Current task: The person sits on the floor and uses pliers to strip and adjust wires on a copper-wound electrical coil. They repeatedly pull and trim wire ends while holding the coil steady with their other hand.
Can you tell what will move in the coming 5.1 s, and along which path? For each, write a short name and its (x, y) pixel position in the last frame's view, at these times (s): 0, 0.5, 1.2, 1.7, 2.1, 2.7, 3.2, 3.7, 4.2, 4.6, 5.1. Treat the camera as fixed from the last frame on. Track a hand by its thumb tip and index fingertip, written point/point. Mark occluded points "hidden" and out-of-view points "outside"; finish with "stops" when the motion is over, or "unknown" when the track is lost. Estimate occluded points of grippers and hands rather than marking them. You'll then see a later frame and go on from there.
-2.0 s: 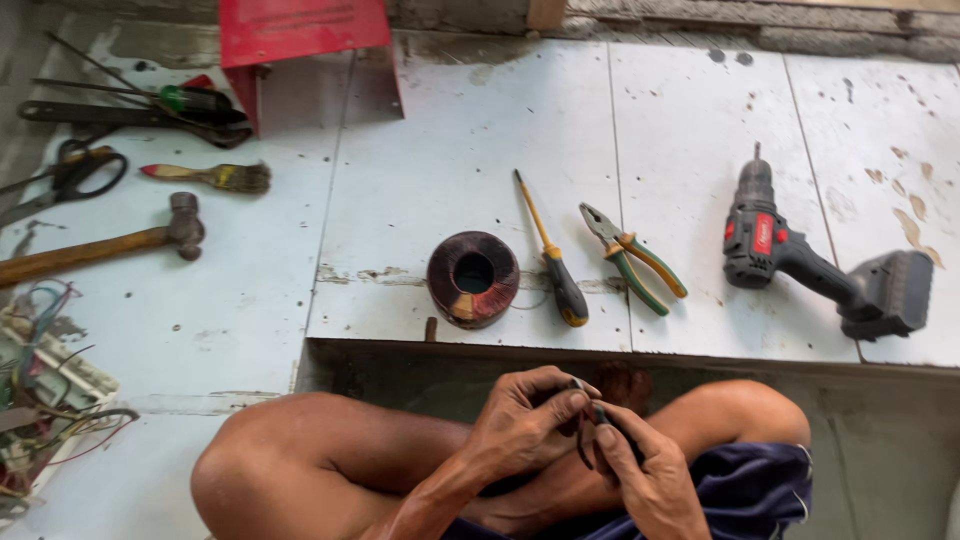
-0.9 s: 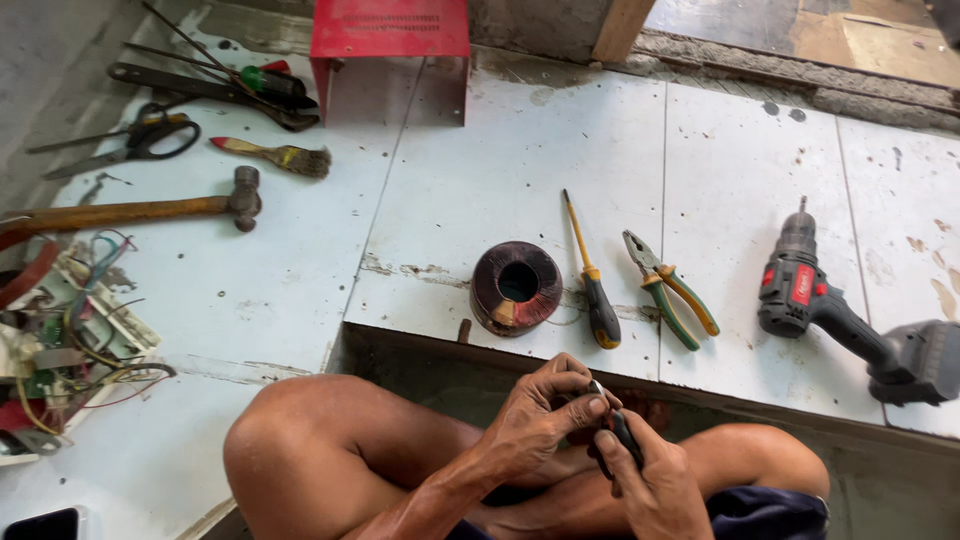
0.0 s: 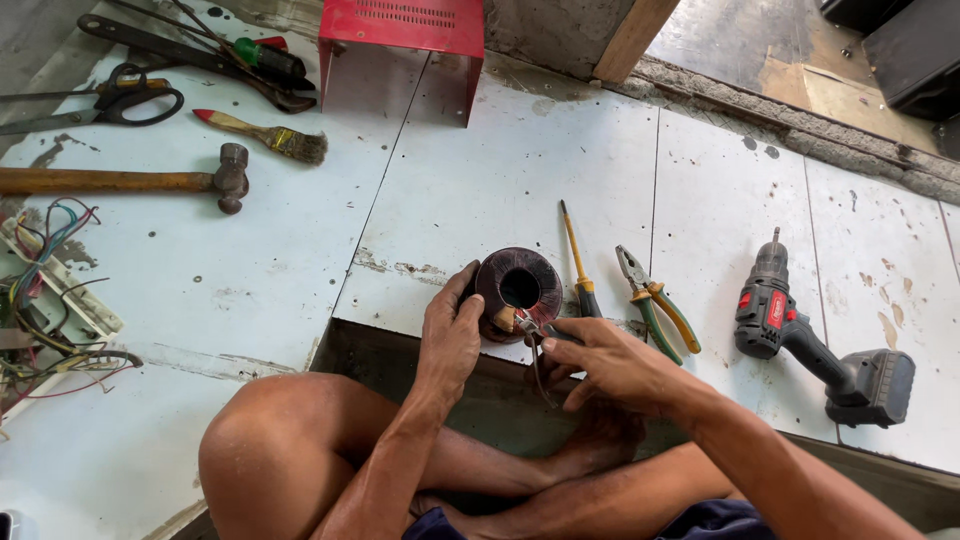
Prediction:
small black-handled cutting pliers: (540, 341) (535, 332) (533, 326) (534, 324) (528, 303) (537, 325) (537, 322) (535, 322) (532, 319) (529, 316) (526, 311)
left hand: (474, 301)/(474, 265) (472, 295)/(470, 260) (473, 295)/(471, 260) (471, 296)/(471, 263) (474, 302)/(469, 264) (494, 314)/(465, 259) (496, 311)/(467, 259) (496, 311)/(469, 258) (497, 314)/(469, 259) (494, 312)/(466, 257) (491, 319)/(465, 261)
right hand: (546, 343)/(545, 337) (527, 331)/(532, 336) (525, 326)/(534, 348) (525, 324)/(539, 349) (525, 302)/(530, 321) (540, 320)/(545, 342) (536, 316)/(539, 338) (532, 324)/(546, 339) (524, 307)/(538, 335) (524, 311)/(531, 332) (515, 319)/(533, 335)

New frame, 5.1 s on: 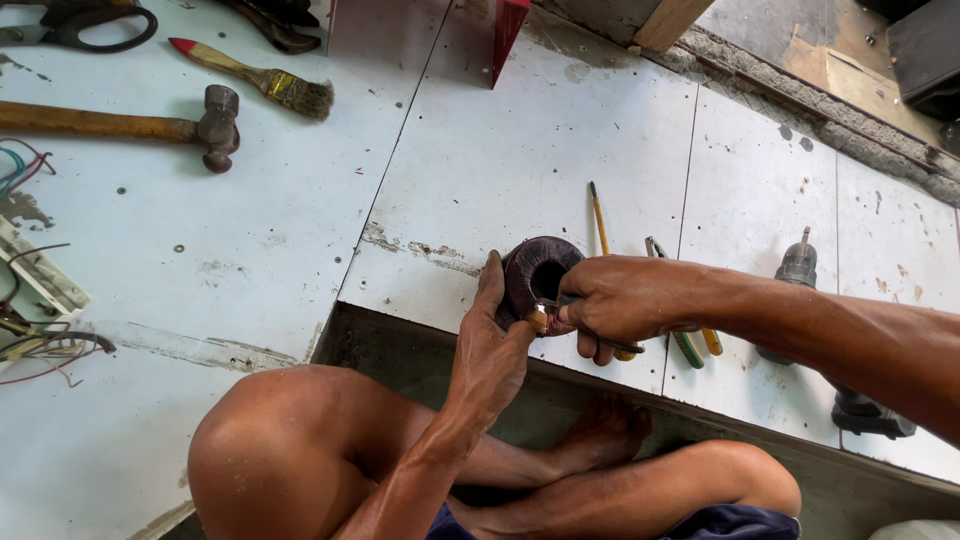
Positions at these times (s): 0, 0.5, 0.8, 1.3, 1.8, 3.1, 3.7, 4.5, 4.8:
small black-handled cutting pliers: (566, 312) (562, 302) (560, 309) (569, 308) (575, 317) (558, 303) (559, 362) (561, 431) (555, 399)
left hand: (524, 318)/(494, 248) (525, 321)/(494, 250) (524, 319)/(492, 248) (526, 322)/(497, 250) (514, 306)/(494, 255) (514, 307)/(494, 255) (507, 308)/(495, 253) (507, 328)/(493, 287) (507, 330)/(489, 289)
right hand: (553, 321)/(569, 338) (550, 318)/(573, 347) (565, 312)/(586, 340) (567, 313)/(567, 322) (562, 326)/(577, 348) (535, 315)/(576, 339) (551, 317)/(593, 343) (556, 432)/(537, 419) (543, 414)/(543, 379)

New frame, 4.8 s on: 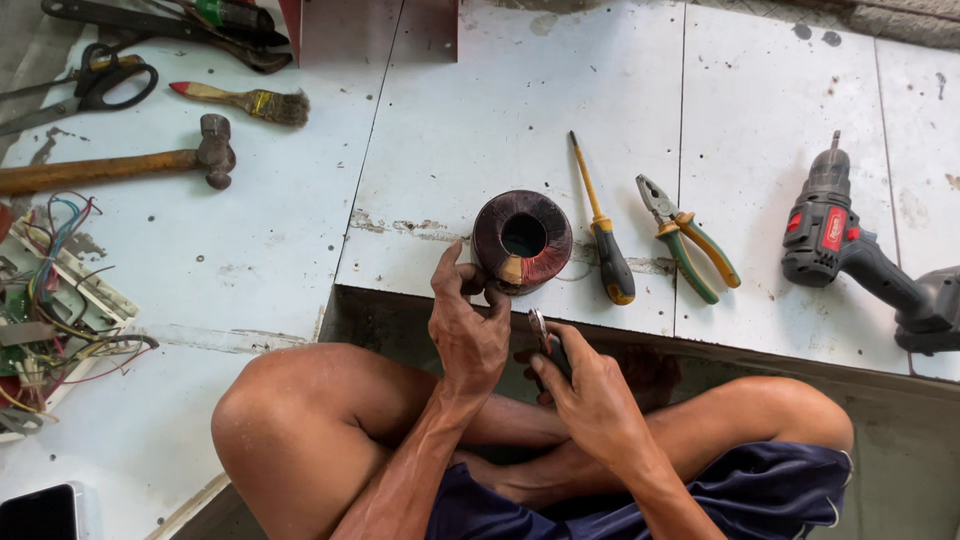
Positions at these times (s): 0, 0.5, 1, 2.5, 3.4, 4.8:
small black-handled cutting pliers: (547, 348) (525, 327) (503, 321) (523, 313) (537, 327) (578, 285)
left hand: (488, 287)/(455, 248) (481, 292)/(454, 251) (446, 256)/(441, 222) (462, 240)/(469, 222) (490, 266)/(470, 242) (507, 198)/(513, 179)
right hand: (535, 363)/(535, 331) (521, 337)/(523, 327) (501, 325)/(483, 322) (514, 324)/(526, 306) (533, 332)/(529, 354) (562, 287)/(555, 289)

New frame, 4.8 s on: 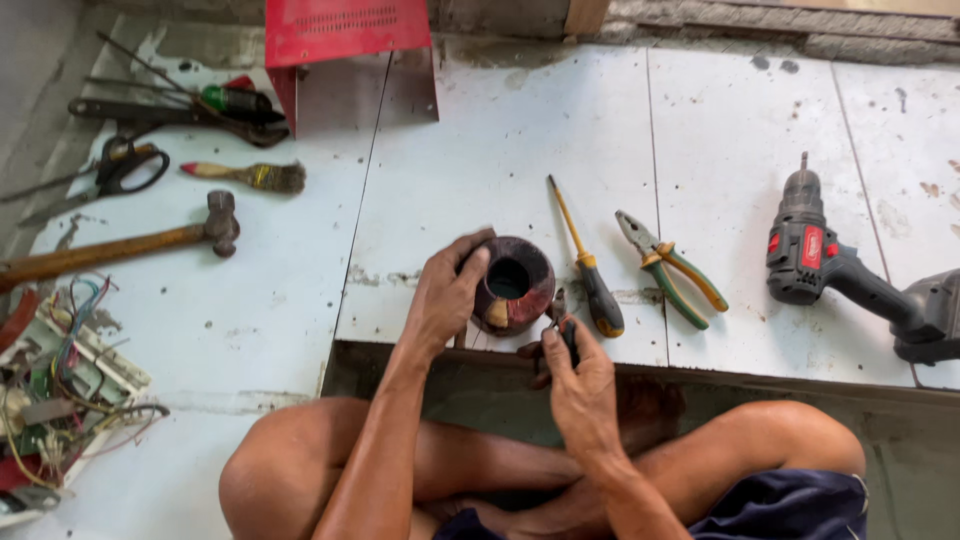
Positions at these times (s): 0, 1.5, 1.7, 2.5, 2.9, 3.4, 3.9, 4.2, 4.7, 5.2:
small black-handled cutting pliers: (562, 326) (573, 362) (570, 366) (557, 341) (556, 334) stops
left hand: (486, 250)/(492, 230) (514, 304)/(509, 300) (508, 291)/(499, 297) (516, 341)/(501, 300) stops
right hand: (546, 329)/(541, 331) (568, 367)/(558, 353) (561, 375)/(557, 358) (560, 354)/(551, 327) (558, 341)/(549, 323) (561, 337)/(545, 319) (565, 331)/(552, 316) (561, 325)/(549, 314) (555, 312)/(566, 322) (548, 326)/(569, 325)

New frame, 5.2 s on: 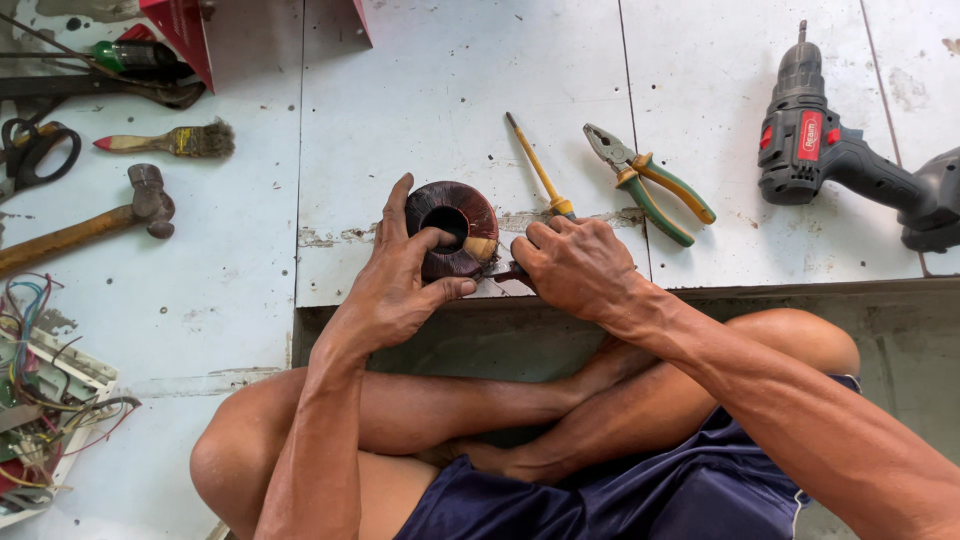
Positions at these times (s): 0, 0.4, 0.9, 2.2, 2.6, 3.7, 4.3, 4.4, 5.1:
small black-handled cutting pliers: (518, 273) (518, 311) (532, 274) (507, 285) (502, 334) (519, 274) (514, 269) (514, 270) (510, 277)
left hand: (479, 284)/(457, 248) (478, 285)/(456, 250) (476, 285)/(465, 244) (465, 241)/(464, 243) (457, 220)/(453, 219) (454, 289)/(431, 203) (458, 290)/(431, 205) stops
right hand: (516, 263)/(538, 259) (531, 295)/(541, 300) (539, 266)/(542, 256) (484, 281)/(497, 272) (502, 316)/(502, 308) (524, 268)/(526, 254) (528, 249)/(520, 248) (527, 249)/(518, 246) (515, 259)/(515, 255)

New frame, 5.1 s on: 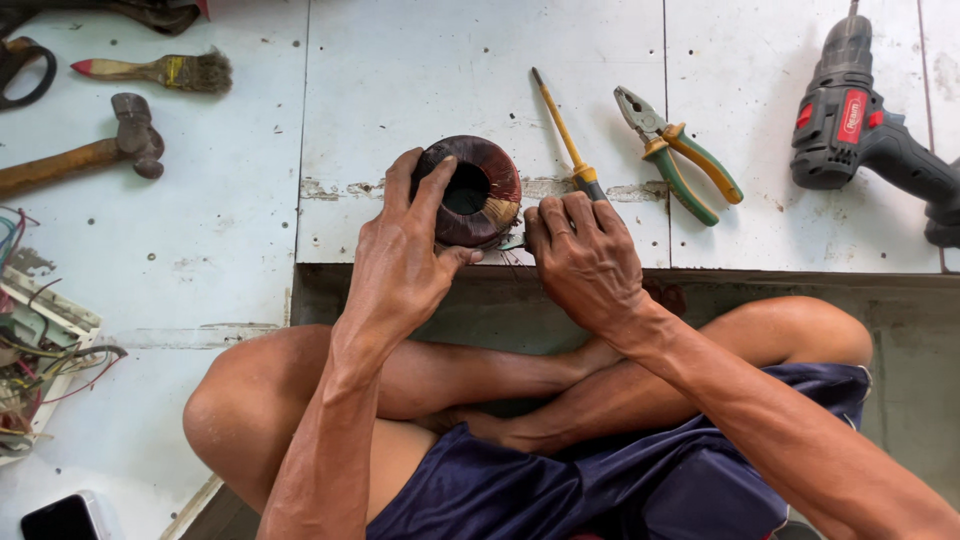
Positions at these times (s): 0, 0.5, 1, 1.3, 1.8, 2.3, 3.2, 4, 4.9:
small black-handled cutting pliers: (528, 245) (526, 242) (525, 240) (528, 235) (531, 285) (535, 255) (508, 194) (524, 264) (522, 308)
left hand: (479, 254)/(453, 162) (480, 255)/(450, 161) (471, 251)/(450, 159) (468, 251)/(450, 161) (473, 258)/(452, 162) (484, 247)/(486, 192) (484, 219)/(478, 196) (472, 203)/(482, 187) (466, 188)/(467, 187)
right hand: (535, 225)/(535, 221) (535, 229)/(552, 236) (541, 235)/(555, 237) (547, 225)/(557, 225) (549, 286)/(549, 286) (508, 253)/(510, 246) (487, 203)/(498, 196) (502, 251)/(506, 238) (518, 291)/(517, 280)

